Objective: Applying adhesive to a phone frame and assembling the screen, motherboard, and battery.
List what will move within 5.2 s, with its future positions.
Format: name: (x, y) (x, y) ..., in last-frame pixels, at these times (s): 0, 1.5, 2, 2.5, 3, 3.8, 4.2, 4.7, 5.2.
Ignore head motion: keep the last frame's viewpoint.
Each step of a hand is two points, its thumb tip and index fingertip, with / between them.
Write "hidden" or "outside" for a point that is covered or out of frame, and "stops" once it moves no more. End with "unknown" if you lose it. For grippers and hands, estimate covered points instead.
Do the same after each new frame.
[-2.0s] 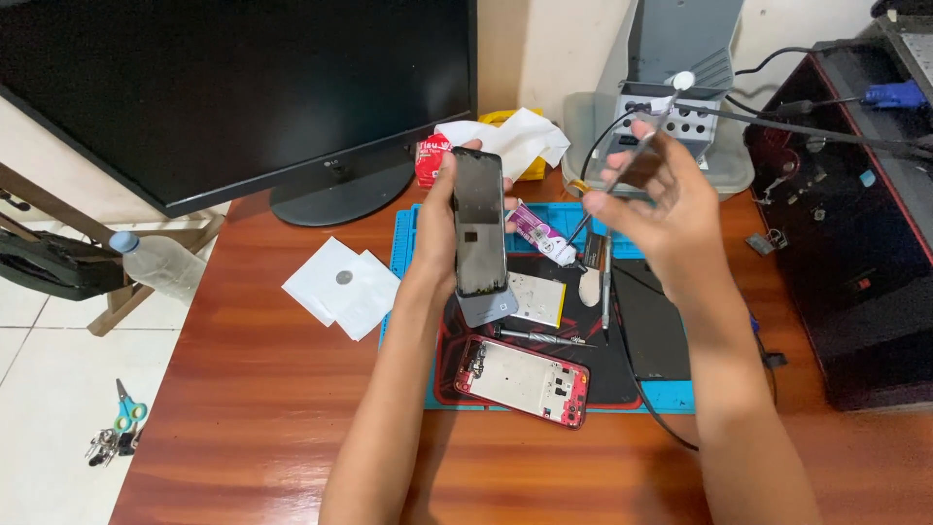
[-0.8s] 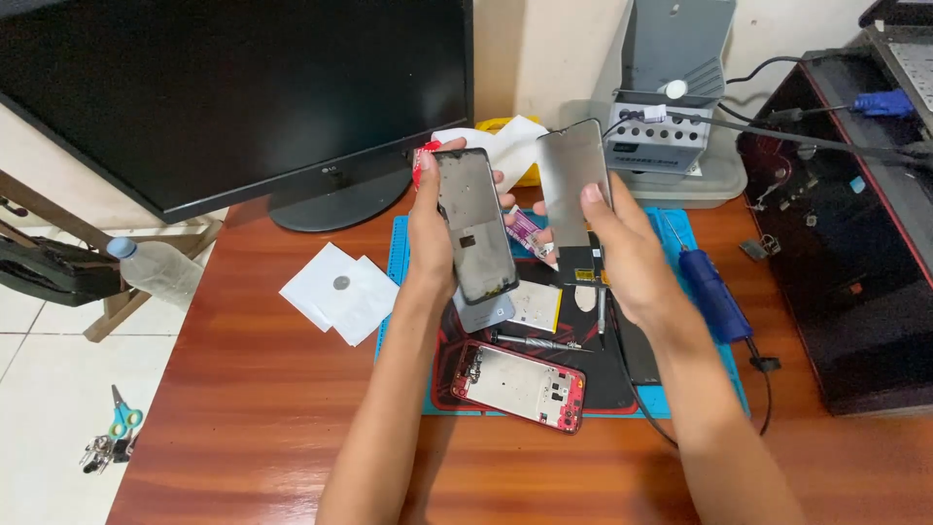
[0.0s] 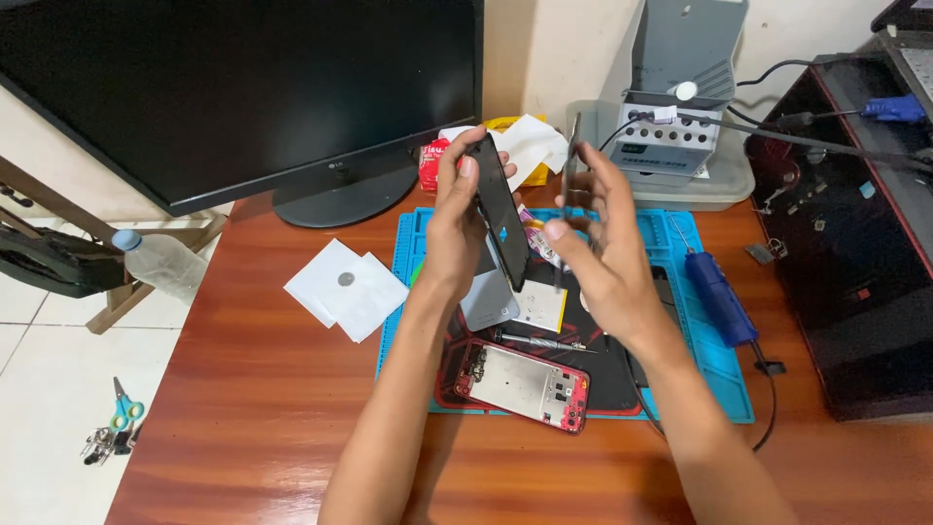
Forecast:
black phone frame with motherboard: (499, 211) (504, 212) (514, 219) (517, 220) (519, 221) (522, 221) stops
phone screen with orange flex cable: (567, 197) (549, 219) (548, 219) (546, 220) stops
left hand: (465, 162)/(478, 132) (469, 164)/(484, 130) (488, 172)/(505, 137) (498, 174)/(514, 137) (501, 176)/(515, 137) (511, 179)/(522, 139) (512, 179)/(523, 138) (518, 183)/(520, 135) (528, 200)/(516, 133)
right hand: (550, 231)/(585, 148) (522, 254)/(563, 164) (523, 250)/(563, 164) (519, 251)/(561, 166) (521, 251)/(563, 166) (521, 251)/(562, 167) (522, 250)/(561, 167) (514, 252)/(554, 166) (517, 257)/(552, 169)

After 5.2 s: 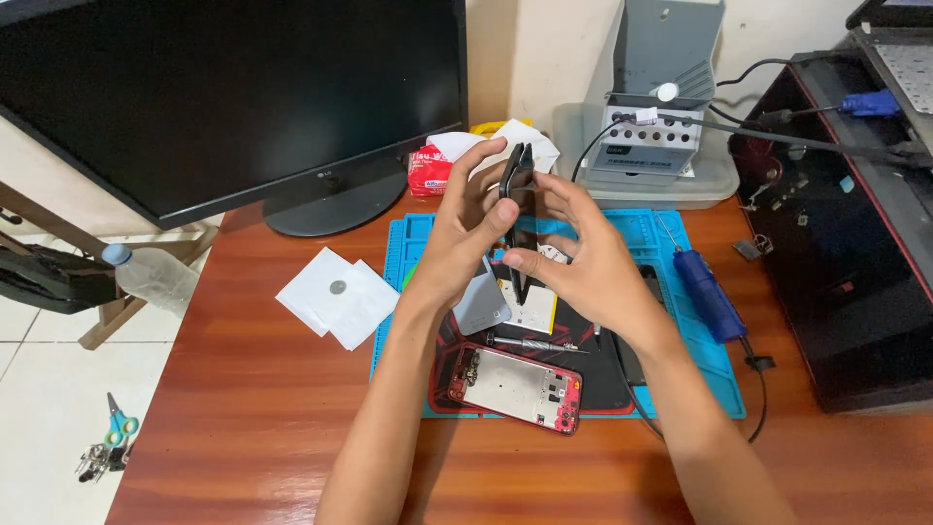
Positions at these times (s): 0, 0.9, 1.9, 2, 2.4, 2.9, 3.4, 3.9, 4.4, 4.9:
black phone frame with motherboard: (512, 219) (502, 195) (526, 206) (529, 211) (538, 215) (498, 220) (522, 248) (480, 216) (439, 202) (447, 205)
white phone battery with yellow edges: (531, 309) (531, 309) (531, 309) (531, 309) (531, 309) (531, 309) (531, 309) (531, 309) (525, 304) (553, 266)
left hand: (513, 204)/(500, 138) (516, 184)/(479, 148) (525, 200)/(512, 188) (531, 207)/(516, 194) (547, 208)/(531, 187) (519, 192)/(506, 203) (535, 228)/(540, 227) (496, 191)/(483, 193) (442, 168)/(427, 165) (450, 168)/(434, 162)
right hand: (505, 261)/(537, 173) (514, 232)/(511, 212) (527, 245)/(541, 177) (538, 222)/(544, 184) (546, 213)/(545, 200) (531, 227)/(539, 196) (537, 222)/(530, 188) (559, 213)/(550, 181) (534, 330)/(537, 277) (564, 273)/(566, 265)

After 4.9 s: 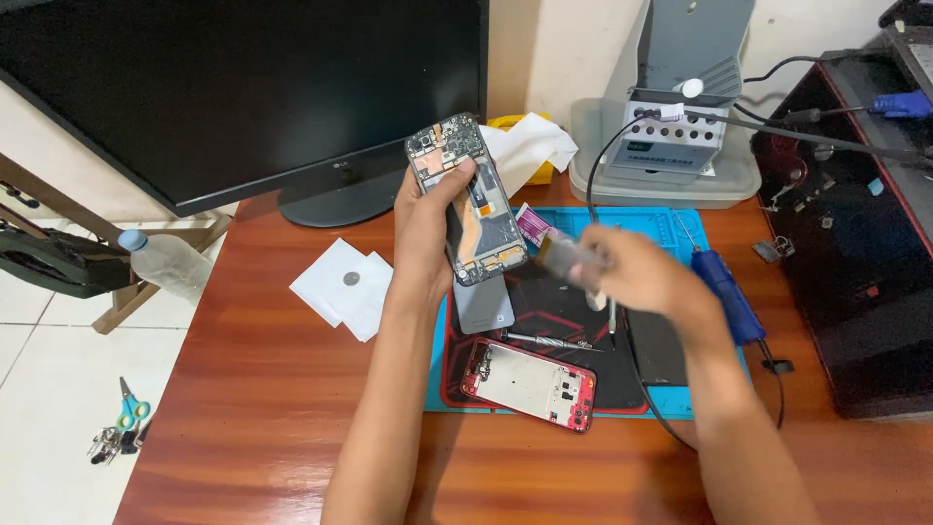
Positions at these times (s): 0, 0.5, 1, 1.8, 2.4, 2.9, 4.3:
black phone frame with motherboard: (466, 198) (485, 207) (517, 218) (510, 204) (517, 208) (505, 203) (475, 191)
white phone battery with yellow edges: (570, 262) (634, 209) (577, 206) (538, 235) (528, 222) (517, 219) (490, 202)
left hand: (472, 161)/(455, 154) (504, 171)/(484, 157) (522, 184)/(511, 176) (504, 187)/(502, 174) (532, 197)/(511, 168) (520, 192)/(496, 161) (480, 171)/(453, 157)
right hand: (581, 270)/(583, 262) (617, 224)/(598, 197) (544, 225)/(580, 183) (554, 228)/(561, 208) (547, 220)/(563, 197) (538, 226)/(547, 211) (500, 352)/(496, 357)

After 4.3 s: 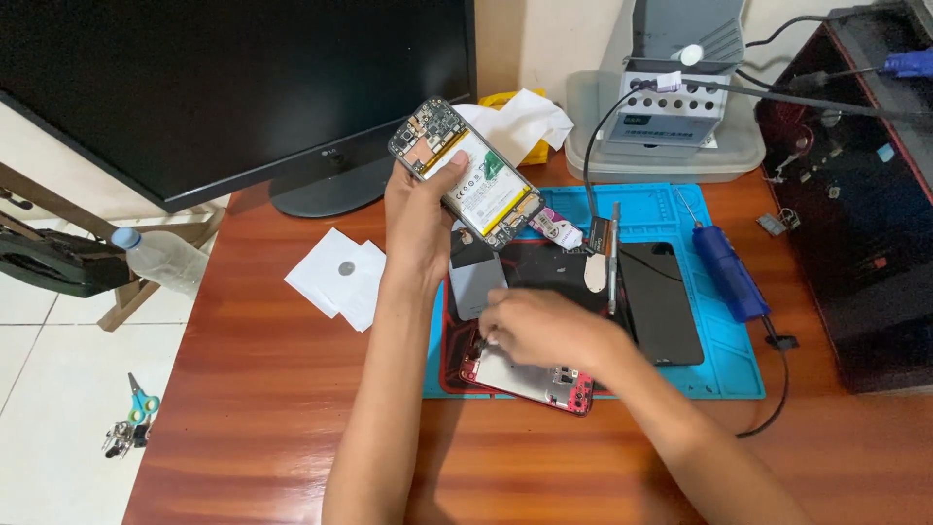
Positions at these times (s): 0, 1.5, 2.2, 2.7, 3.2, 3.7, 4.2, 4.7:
black phone frame with motherboard: (465, 174) (490, 153) (498, 150) stops
white phone battery with yellow edges: (478, 185) (501, 162) (509, 160) stops
small black circuit board: (483, 344) (581, 187) (546, 208) stops
left hand: (468, 153)/(441, 140) (501, 181)/(466, 135) (521, 211)/(469, 128) (522, 213)/(469, 125) (527, 217)/(469, 125) (519, 208)/(471, 126) (528, 233)/(477, 125) (530, 234)/(471, 121)
right hand: (498, 337)/(494, 343) (586, 186)/(589, 170) (555, 203)/(567, 193) (548, 201)/(558, 185) (547, 206)/(555, 188) (561, 216)/(558, 186) (562, 224)/(559, 196) (558, 211)/(555, 195)

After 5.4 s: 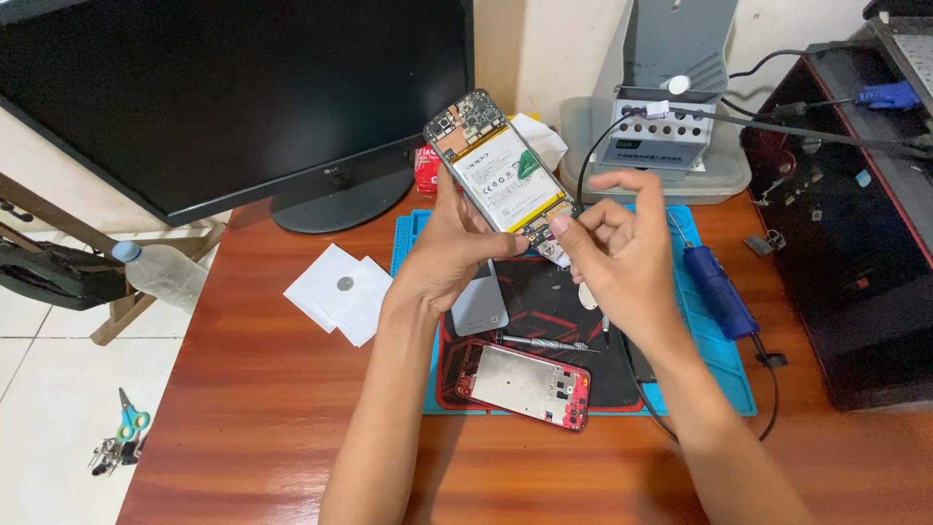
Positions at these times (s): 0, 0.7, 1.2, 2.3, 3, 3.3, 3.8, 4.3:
black phone frame with motherboard: (499, 168) (510, 171) (505, 175) (502, 184) (510, 192) (515, 195) (513, 194) (520, 197)
white phone battery with yellow edges: (507, 179) (517, 181) (512, 185) (509, 188) (516, 198) (521, 199) (519, 197) (526, 200)
small black circuit board: (541, 229) (543, 246) (533, 250) (526, 248) (520, 257) (523, 258) (520, 253) (523, 262)
left hand: (525, 253)/(474, 146) (535, 245)/(482, 151) (529, 246)/(483, 153) (519, 213)/(491, 166) (517, 214)/(496, 170) (517, 216)/(498, 176) (509, 215)/(488, 179) (522, 218)/(507, 179)
right hand: (560, 221)/(593, 183) (540, 237)/(559, 194) (536, 243)/(556, 202) (539, 242)/(524, 237) (540, 240)/(525, 243) (544, 240)/(528, 243) (536, 241)/(525, 240) (542, 242)/(529, 249)

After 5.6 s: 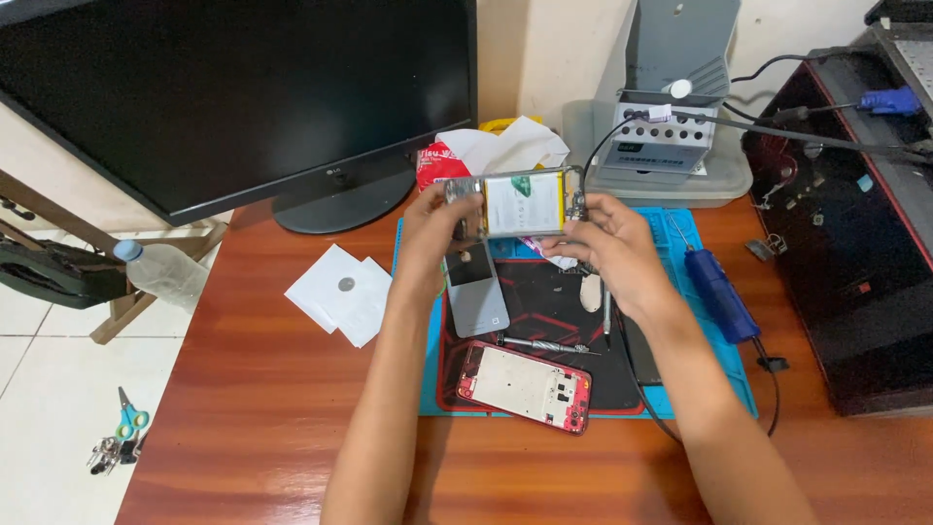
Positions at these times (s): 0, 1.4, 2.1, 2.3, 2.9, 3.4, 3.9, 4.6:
black phone frame with motherboard: (512, 204) (524, 266) (521, 263) (522, 255) (521, 250) (526, 244) (525, 254) (518, 254)
white phone battery with yellow edges: (523, 203) (527, 257) (524, 256) (524, 249) (523, 246) (528, 243) (528, 257) (522, 254)
small black circuit board: (574, 204) (546, 213) (546, 213) (544, 206) stops
left hand: (483, 195)/(469, 187) (543, 272)/(539, 233) (535, 274)/(539, 227) (539, 263)/(539, 217) (531, 259)/(534, 211) (534, 256)/(537, 207) (550, 239)/(543, 209) (534, 197)/(522, 211)
right hand: (565, 227)/(561, 205) (552, 227)/(543, 220) (548, 230)/(544, 217) (548, 231)/(552, 194) (553, 223)/(551, 201) (556, 225)/(555, 199) (559, 222)/(557, 199) (554, 232)/(554, 220)

